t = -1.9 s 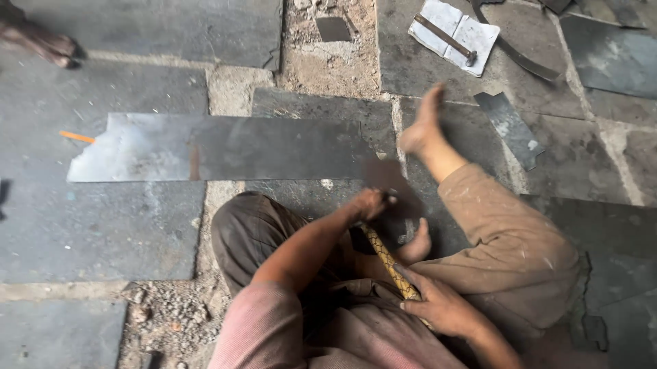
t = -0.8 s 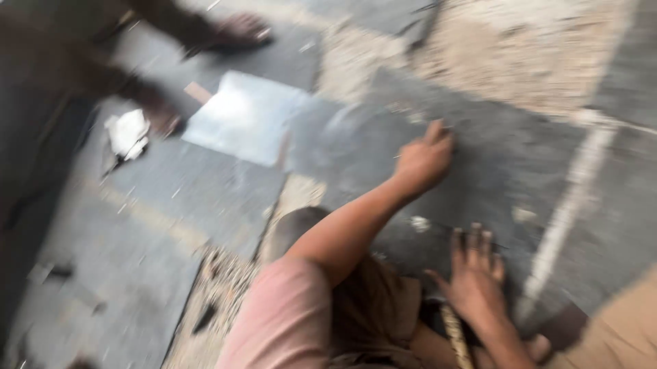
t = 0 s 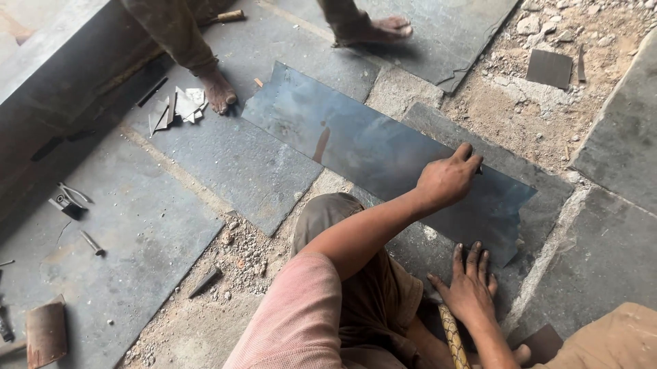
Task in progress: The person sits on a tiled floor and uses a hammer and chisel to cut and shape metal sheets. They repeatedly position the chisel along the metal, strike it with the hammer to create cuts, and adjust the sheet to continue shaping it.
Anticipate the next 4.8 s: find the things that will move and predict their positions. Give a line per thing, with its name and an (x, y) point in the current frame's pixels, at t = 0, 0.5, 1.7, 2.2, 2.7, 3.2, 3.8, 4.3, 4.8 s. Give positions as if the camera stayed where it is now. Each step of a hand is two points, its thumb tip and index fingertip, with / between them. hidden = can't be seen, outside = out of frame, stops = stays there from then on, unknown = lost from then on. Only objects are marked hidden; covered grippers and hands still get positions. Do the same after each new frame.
long grey metal sheet: (382, 156) (381, 157) (348, 205) (360, 165) stops
hammer with yellow patterned handle: (452, 333) (452, 333) (452, 333) (452, 333) (485, 368) (549, 274) (502, 246) (503, 249) (499, 261)
dark steel chisel: (478, 168) (478, 173) hidden hidden (432, 248) (469, 292) hidden hidden hidden
left hand: (467, 172)/(476, 159) (466, 175)/(475, 160) (402, 269)/(411, 266) (414, 222)/(435, 211) (433, 243)/(428, 243) (469, 289)/(468, 284) (458, 300)/(458, 287) stops
right hand: (430, 274)/(462, 245) (431, 276)/(463, 246) (468, 283)/(464, 283) (469, 292)/(480, 297) (471, 339)/(495, 310) (522, 270)/(535, 270) (496, 250)/(513, 236) (496, 252)/(513, 240) (491, 264)/(507, 251)

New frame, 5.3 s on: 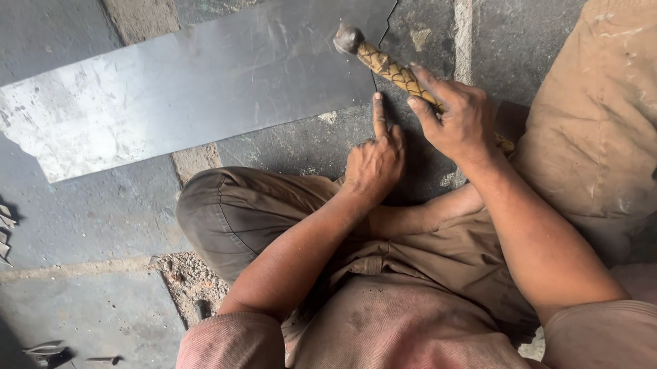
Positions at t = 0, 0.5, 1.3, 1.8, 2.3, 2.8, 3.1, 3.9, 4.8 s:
hammer with yellow patterned handle: (416, 87) (421, 92) (433, 114) (440, 77) (447, 73) (440, 34) (488, 25) (630, 121) (431, 56)
dark steel chisel: hidden hidden hidden (348, 101) (313, 22) (319, 24) (321, 24) (323, 22) (330, 28)
left hand: (399, 140)/(391, 128) (397, 141)/(387, 124) (394, 139)/(386, 128) (370, 96)/(361, 99) (323, 29)/(312, 16) (329, 27)/(315, 16) (332, 26)/(317, 18) (333, 27)/(307, 11) (339, 35)/(326, 27)
right hand: (409, 98)/(418, 68) (412, 102)/(421, 76) (416, 125)/(435, 107) (418, 84)/(441, 85) (427, 82)/(455, 81) (447, 56)/(453, 79) (487, 60)/(475, 72) outside/(596, 103) (440, 79)/(469, 98)

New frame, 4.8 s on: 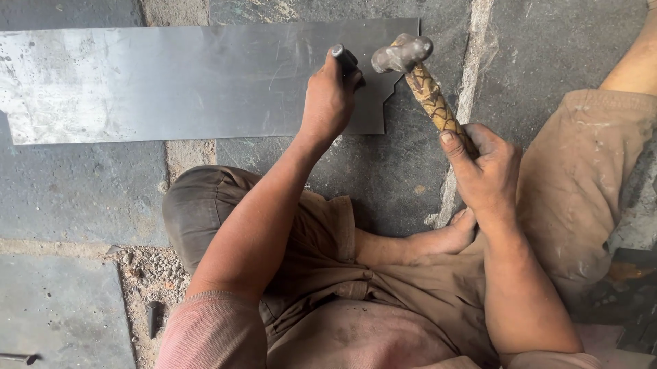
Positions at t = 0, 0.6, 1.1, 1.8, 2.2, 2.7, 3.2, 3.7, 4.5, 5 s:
long grey metal sheet: (203, 82) (203, 82) (203, 82) (203, 82) (203, 82) (226, 83) (364, 77) (335, 78) (367, 64) (378, 62)
hammer with yellow patterned handle: (436, 111) (558, 139) (527, 145) (451, 206) (454, 193) (454, 193) (442, 196) (445, 189) (441, 180) (438, 179)
dark steel chisel: (347, 64) (348, 65) (368, 72) (247, 18) (239, 33) (245, 42) (113, 79) (136, 73) (169, 64) (167, 49)
left hand: (354, 71)/(343, 62) (354, 73)/(344, 63) (363, 83)/(360, 55) (245, 5)/(254, 13) outside/(244, 16) (249, 8)/(258, 32) (113, 56)/(126, 71) (151, 95)/(142, 99) (164, 36)/(184, 47) (170, 25)/(186, 40)
right hand: (442, 133)/(461, 154) (532, 180)/(504, 158) (514, 183)/(494, 152) (431, 167)/(449, 164) (361, 125)/(384, 119) (407, 103)/(407, 98) (441, 199)/(467, 170) (431, 195)/(438, 188) (423, 177)/(426, 188) (417, 177)/(419, 184)

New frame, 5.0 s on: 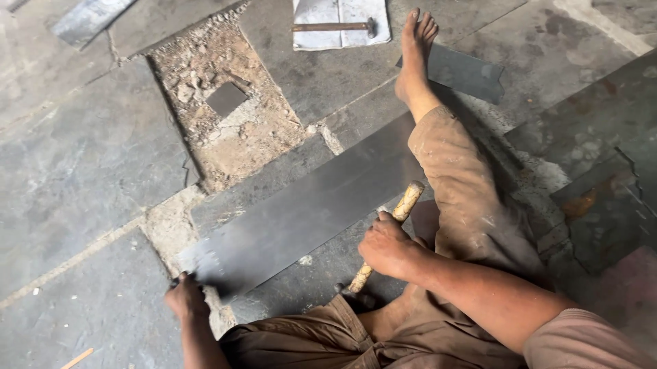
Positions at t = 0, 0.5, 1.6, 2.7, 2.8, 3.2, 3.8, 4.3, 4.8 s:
long grey metal sheet: (313, 205) (373, 187) (357, 189) stops
hammer with yellow patterned handle: (382, 241) (383, 239) (310, 233) (310, 233) (315, 233) (320, 242) (326, 246) (327, 248) (350, 254)
dark steel chisel: (185, 281) (240, 257) (267, 258) (264, 252) stops
left hand: (182, 266)/(194, 269) (237, 245)/(251, 241) (275, 255)/(266, 255) (272, 250)/(266, 251) stops
right hand: (377, 250)/(383, 254) (378, 261)/(375, 255) (320, 239)/(319, 220) (328, 241)/(322, 220) (331, 242)/(328, 221) (336, 248)/(328, 228) (344, 250)/(336, 231) (345, 253)/(336, 234) (358, 259)/(352, 241)

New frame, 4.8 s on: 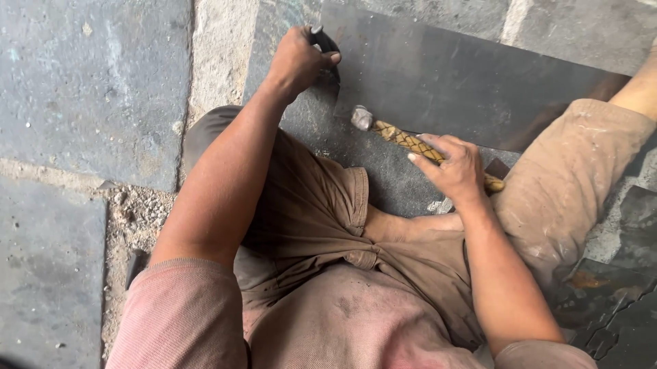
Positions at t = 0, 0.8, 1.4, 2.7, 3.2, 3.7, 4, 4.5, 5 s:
hammer with yellow patterned handle: (419, 147) (420, 142) (454, 151) (543, 129) (438, 98) (462, 93) (558, 127) (582, 208) (588, 211)
dark steel chisel: (327, 48) (327, 48) (340, 46) (346, 48) (365, 61) (346, 41) (347, 41) (349, 40) (356, 40)
left hand: (339, 53)/(329, 47) (339, 55)/(331, 52) (354, 56)/(348, 46) (355, 58)/(352, 48) (365, 62)/(369, 43) (356, 43)/(352, 34) (355, 45)/(350, 35) (358, 47)/(355, 42) (360, 46)/(361, 31)
right hand: (411, 154)/(422, 133) (415, 151)/(425, 145) (408, 140)/(417, 148) (453, 149)/(460, 151) (443, 146)/(463, 130) (434, 143)/(446, 141) (464, 139)/(479, 137) (529, 170)/(557, 162) (536, 178)/(562, 170)

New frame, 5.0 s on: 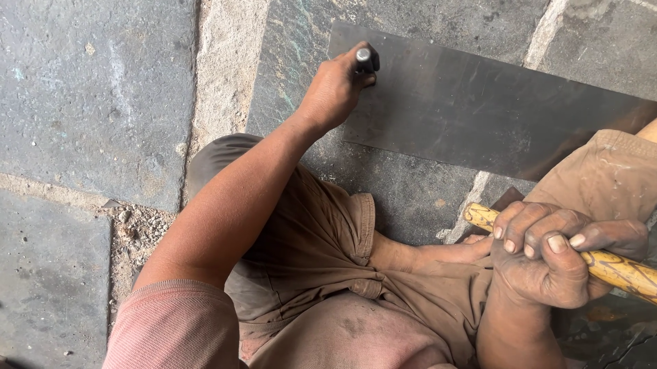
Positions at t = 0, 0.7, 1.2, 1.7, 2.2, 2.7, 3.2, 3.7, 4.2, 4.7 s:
long grey metal sheet: (491, 115) (491, 115) (491, 115) (491, 115) (491, 115) (491, 115) (517, 128) (552, 129) (584, 107) (504, 208)
hammer with yellow patterned handle: (611, 269) (462, 121) (411, 253) (380, 243) (386, 259) stops
dark steel chisel: (366, 62) (380, 59) (342, 46) (301, 30) (281, 43) (285, 45) (285, 45) hidden hidden hidden
left hand: (370, 72)/(372, 55) (371, 68)/(385, 45) (297, 40)/(280, 34) (338, 41)/(322, 46) (311, 65)/(305, 68) (407, 75)/(333, 49) (360, 43)/(369, 52) outside outside outside/(261, 20)
right hand: (556, 239)/(587, 235) (486, 179)/(511, 148) (413, 301)/(408, 264) (394, 346)/(407, 298) outside outside outside outside outside unknown

